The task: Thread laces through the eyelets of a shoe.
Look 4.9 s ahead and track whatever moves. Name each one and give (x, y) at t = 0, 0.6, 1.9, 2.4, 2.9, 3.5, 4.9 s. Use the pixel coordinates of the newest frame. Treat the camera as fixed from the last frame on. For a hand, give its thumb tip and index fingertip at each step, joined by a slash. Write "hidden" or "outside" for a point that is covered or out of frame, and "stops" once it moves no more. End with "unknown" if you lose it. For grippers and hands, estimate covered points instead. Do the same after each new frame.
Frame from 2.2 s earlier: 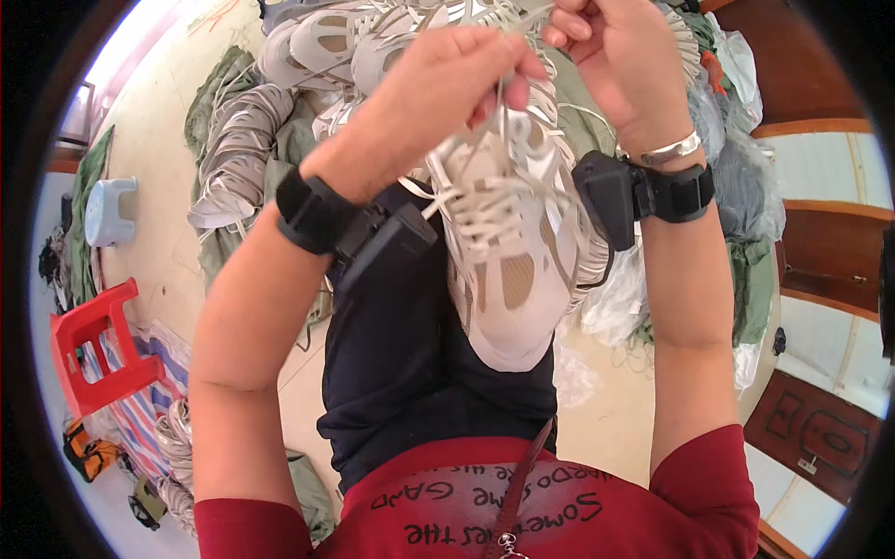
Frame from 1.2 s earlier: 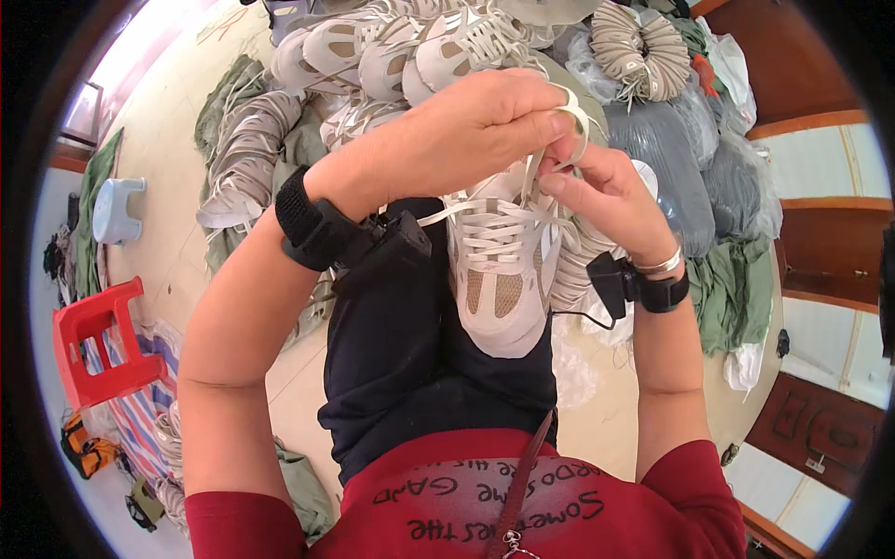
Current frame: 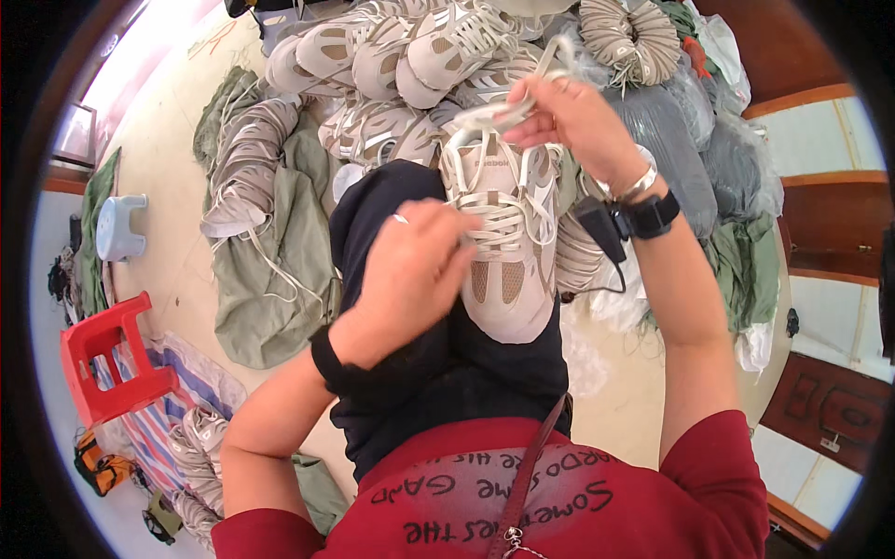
beige and white sneaker upper: (503, 231) (495, 229) (512, 234) (499, 226) (504, 221) (500, 213) (469, 215)
cream flat shoelace: (492, 218) (483, 215) (510, 215) (487, 206) (492, 205) (483, 210) (470, 201)
left hand: (466, 256)/(474, 225) (436, 218)/(431, 213) (494, 209)/(504, 196) (461, 168)/(472, 160) (472, 175)/(470, 172) (509, 317)/(537, 285) (505, 275)/(523, 232)
right hand: (537, 73)/(514, 93) (533, 102)/(505, 120) (520, 102)/(494, 119) (522, 100)/(499, 121) (521, 101)/(495, 119) (534, 22)/(517, 44) unknown

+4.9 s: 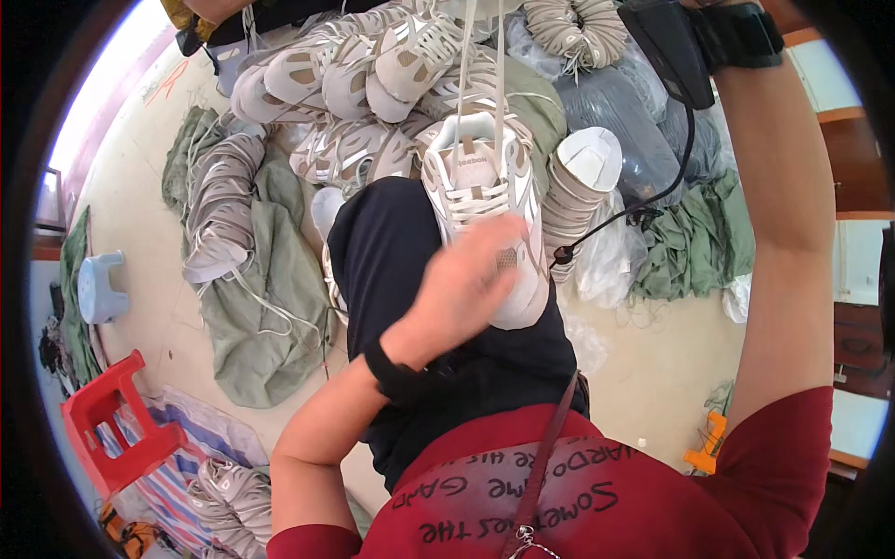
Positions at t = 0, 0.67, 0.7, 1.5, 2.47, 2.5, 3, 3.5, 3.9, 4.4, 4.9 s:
beige and white sneaker upper: (482, 212) (533, 264) (529, 259) (531, 235) (477, 224) (474, 224) (488, 220) stops
cream flat shoelace: (477, 200) (518, 248) (514, 243) (426, 172) (466, 210) (463, 211) (474, 205) stops
left hand: (507, 268)/(518, 224) (492, 159)/(512, 183) (488, 156)/(510, 183) (303, 130)/(374, 99) (179, 355)/(175, 340) (181, 356)/(176, 341) (241, 261)/(246, 243) (303, 242)/(309, 223) (318, 233)/(310, 206) (415, 197)/(420, 192) (426, 194)/(422, 192)

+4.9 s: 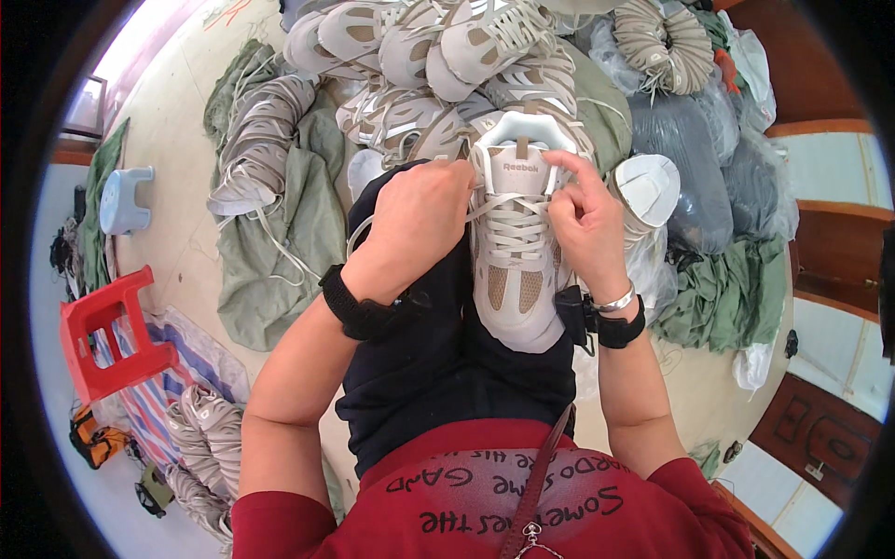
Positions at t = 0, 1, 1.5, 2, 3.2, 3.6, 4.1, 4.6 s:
left hand: (464, 190)/(460, 186) (471, 190)/(474, 172) (467, 200)/(475, 186) (499, 143)/(489, 144) (533, 26)/(558, 48) (362, 48)/(372, 48) (360, 151)/(380, 146) (524, 159)/(524, 155)
right hand: (558, 200)/(552, 160) (555, 200)/(549, 160) (564, 190)/(561, 167) (529, 155)/(536, 157) outside (731, 73)/(713, 75) (596, 175)/(593, 181) (568, 184)/(571, 189)

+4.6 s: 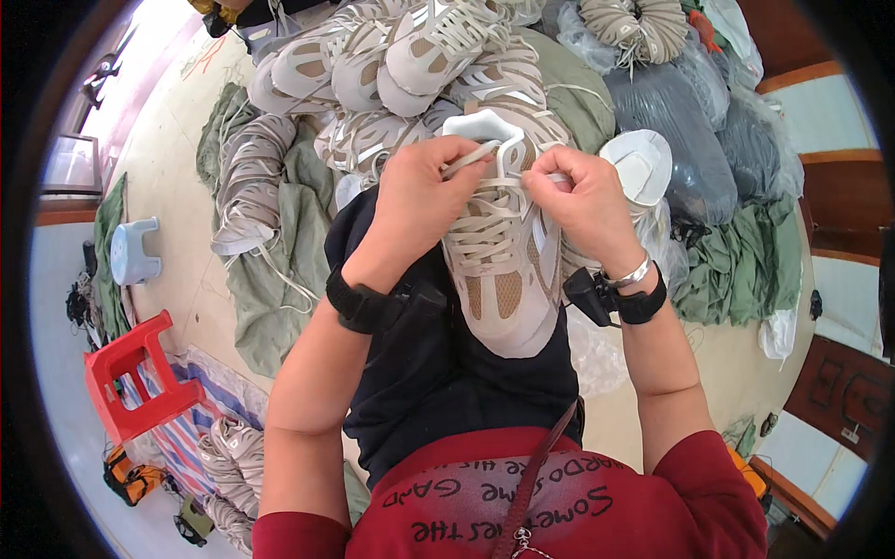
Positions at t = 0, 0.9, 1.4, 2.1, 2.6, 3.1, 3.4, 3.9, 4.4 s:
cream flat shoelace: (484, 219) (486, 221) (466, 208) (475, 210) (463, 200) (422, 210) (435, 228) (442, 210) (449, 227)
left hand: (481, 162)/(484, 158) (488, 176)/(479, 166) (363, 144)/(356, 150) (274, 167)/(291, 168) (180, 246)/(193, 203) (194, 251)/(207, 214) (229, 235)/(242, 212) (360, 194)/(374, 205) (415, 200)/(403, 211)
right hand: (533, 179)/(539, 184) (524, 171)/(525, 174) (544, 166)/(513, 149) (526, 185)/(513, 179) (500, 180)/(496, 161) (451, 213)/(445, 198) (463, 236)/(459, 226) (458, 256)/(459, 248) (464, 263)/(467, 257)

